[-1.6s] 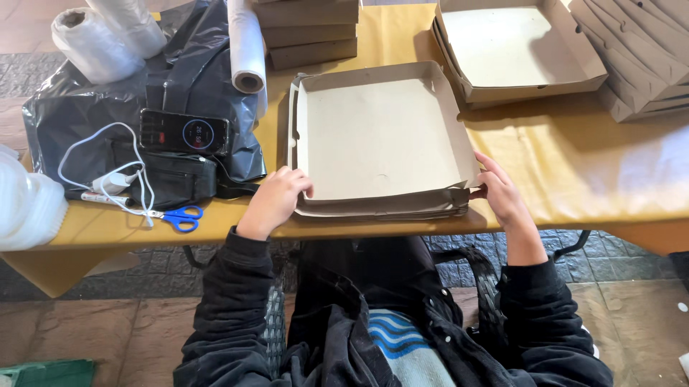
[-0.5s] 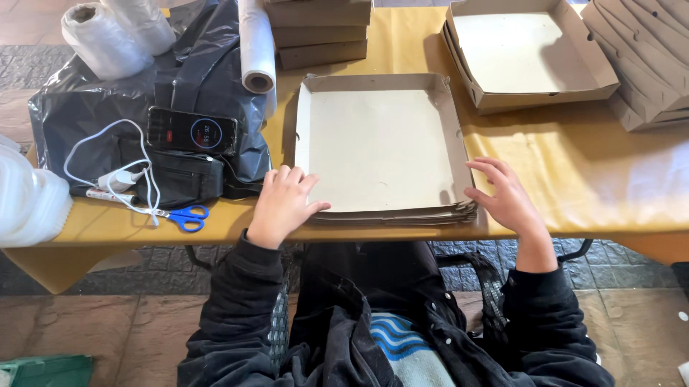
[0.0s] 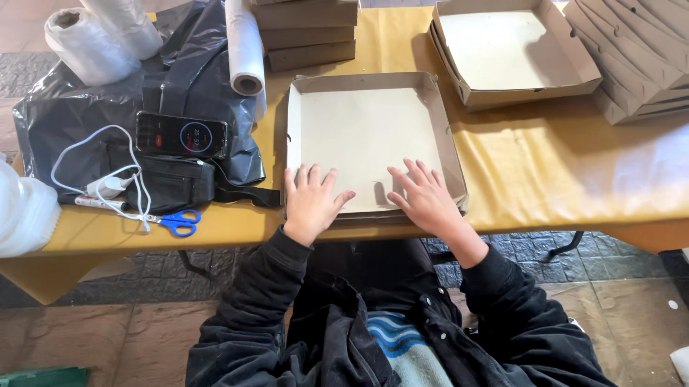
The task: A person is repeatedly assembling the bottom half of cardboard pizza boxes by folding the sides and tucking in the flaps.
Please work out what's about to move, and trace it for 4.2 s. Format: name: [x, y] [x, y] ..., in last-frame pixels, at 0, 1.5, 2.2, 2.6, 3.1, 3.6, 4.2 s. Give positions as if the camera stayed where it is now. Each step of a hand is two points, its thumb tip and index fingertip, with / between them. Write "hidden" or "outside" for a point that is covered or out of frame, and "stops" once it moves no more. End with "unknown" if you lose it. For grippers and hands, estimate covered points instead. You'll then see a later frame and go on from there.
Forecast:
brown cardboard pizza box tray: [511, 47] [511, 47] [519, 43] [517, 45] [516, 44] [537, 29] [522, 48]
left hand: [353, 192]/[334, 172] [412, 200]/[406, 183] [418, 199]/[413, 181] stops
right hand: [386, 194]/[388, 170] [453, 145]/[456, 132] [466, 75]/[470, 85] [475, 72]/[472, 84] [466, 74]/[463, 81] [494, 46]/[494, 47] [478, 84]/[476, 74]

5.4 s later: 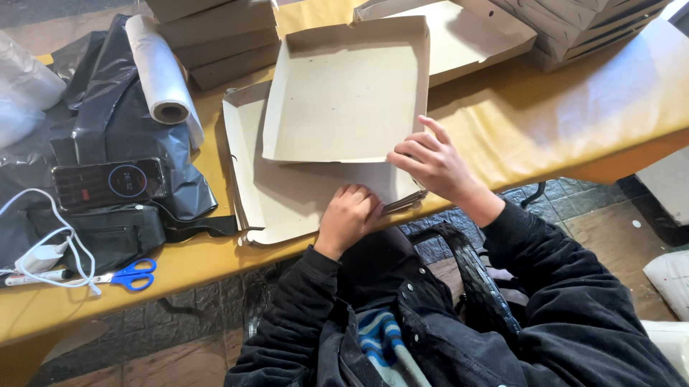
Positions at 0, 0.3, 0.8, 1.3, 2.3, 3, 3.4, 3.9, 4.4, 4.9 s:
brown cardboard pizza box tray: [350, 95] [323, 130] [323, 135] [317, 149] [315, 147] [313, 147] [308, 146] [303, 148] [302, 148] [313, 163]
left hand: [382, 205]/[374, 205] [391, 215]/[386, 214] [393, 192]/[391, 189] [405, 184]/[398, 181] [401, 176]/[396, 182] [336, 186]/[331, 192] [248, 206]/[259, 209] [261, 206]/[269, 216] [240, 201]/[257, 202] [241, 200]/[243, 195]
right hand: [396, 153]/[393, 157] [391, 185]/[384, 186] [401, 182]/[399, 169] [410, 171]/[409, 154] [410, 170]/[407, 158] [408, 165]/[403, 160] [314, 206]/[307, 198] [278, 222]/[281, 218] [313, 219]/[303, 217] [339, 228]/[327, 231]

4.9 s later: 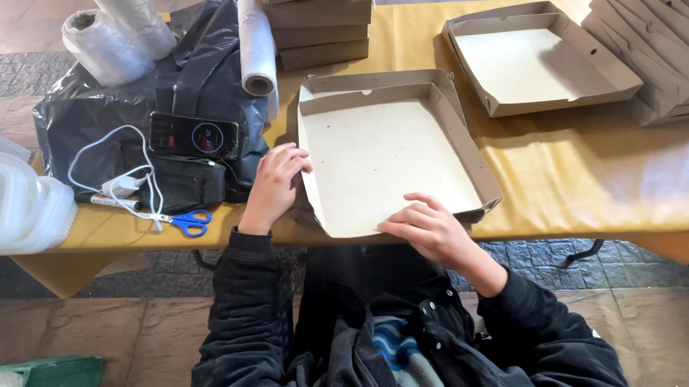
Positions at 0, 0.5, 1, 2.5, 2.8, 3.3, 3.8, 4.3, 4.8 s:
brown cardboard pizza box tray: [392, 159] [412, 186] [408, 184] [433, 166] [419, 142] [408, 124] [402, 128] [392, 132] [386, 135]
left hand: [304, 179]/[307, 174] [315, 184]/[317, 169] [313, 217]/[305, 214] [429, 263]/[438, 248] [456, 238]/[461, 223] [443, 217]/[456, 209] [426, 203]/[428, 200] [304, 178]/[316, 183] [311, 187]/[324, 194]
right hand: [395, 228]/[382, 227] [457, 254]/[449, 257] [497, 226]/[494, 222] [517, 177]/[526, 171] [484, 189]/[499, 157] [464, 200]/[490, 159] [478, 196]/[489, 158] [485, 185]/[484, 149] [479, 168]/[479, 145]

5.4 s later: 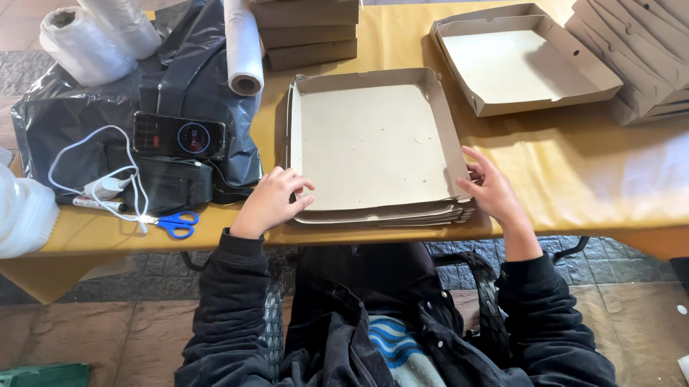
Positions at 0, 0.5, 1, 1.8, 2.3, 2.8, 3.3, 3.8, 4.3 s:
brown cardboard pizza box tray with hole: [525, 62] [525, 62] [525, 62] [525, 62] [525, 62] [530, 67] [529, 59] [438, 89] [372, 146]
left hand: [311, 199]/[311, 193] [322, 200]/[317, 185] [328, 205]/[323, 185] [336, 208]/[326, 183] [402, 210]/[400, 196] [430, 219]/[433, 201] [421, 219]/[426, 201] [438, 233]/[440, 215] [455, 219]/[459, 205]
right hand: [457, 184]/[465, 147] [455, 172]/[461, 153] [423, 198]/[431, 174] [431, 202]/[440, 179] [488, 137]/[503, 117] [476, 116]/[487, 115] [492, 122]/[503, 117] [481, 187]/[487, 178] [458, 210]/[462, 208]

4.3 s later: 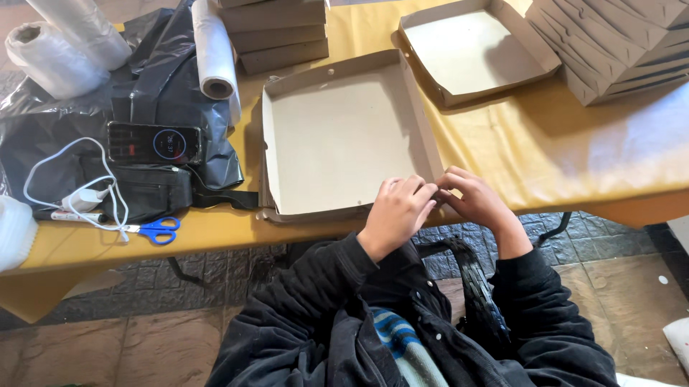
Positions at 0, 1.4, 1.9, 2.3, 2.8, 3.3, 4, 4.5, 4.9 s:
brown cardboard pizza box tray with hole: [347, 137] [342, 136] [338, 138] [343, 139] [342, 138] [341, 147] [360, 163] [377, 151] [373, 155]
left hand: [432, 202]/[435, 188] [361, 177]/[362, 172] [271, 187]/[285, 186] [285, 186]/[287, 188] [294, 186]/[292, 184] [260, 164]/[277, 160] [273, 182]/[269, 175] [310, 232]/[307, 224] [329, 248]/[332, 242]
right hand: [436, 193]/[439, 191] [424, 185]/[410, 183] [320, 206]/[315, 201] [299, 206]/[297, 201] [297, 207]/[290, 207] [311, 221]/[303, 225] [402, 236]/[392, 234] [484, 176]/[484, 177] [476, 163]/[474, 147]

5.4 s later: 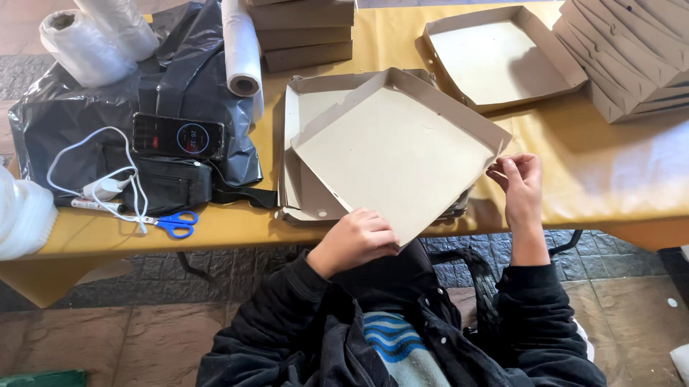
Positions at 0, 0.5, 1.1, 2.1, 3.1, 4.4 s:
brown cardboard pizza box tray with hole: [398, 156] [385, 138] [377, 132] [375, 133] [368, 144] [364, 145]
left hand: [401, 253]/[394, 244] [438, 223]/[444, 216] [452, 192]/[455, 189] [410, 198]/[404, 194] [296, 194]/[307, 200] [319, 200]/[315, 195]
right hand: [508, 161]/[511, 160] [463, 177]/[466, 165] [459, 176]/[457, 164] [463, 181]/[460, 154] [397, 192]/[392, 180] [321, 216]/[310, 205]

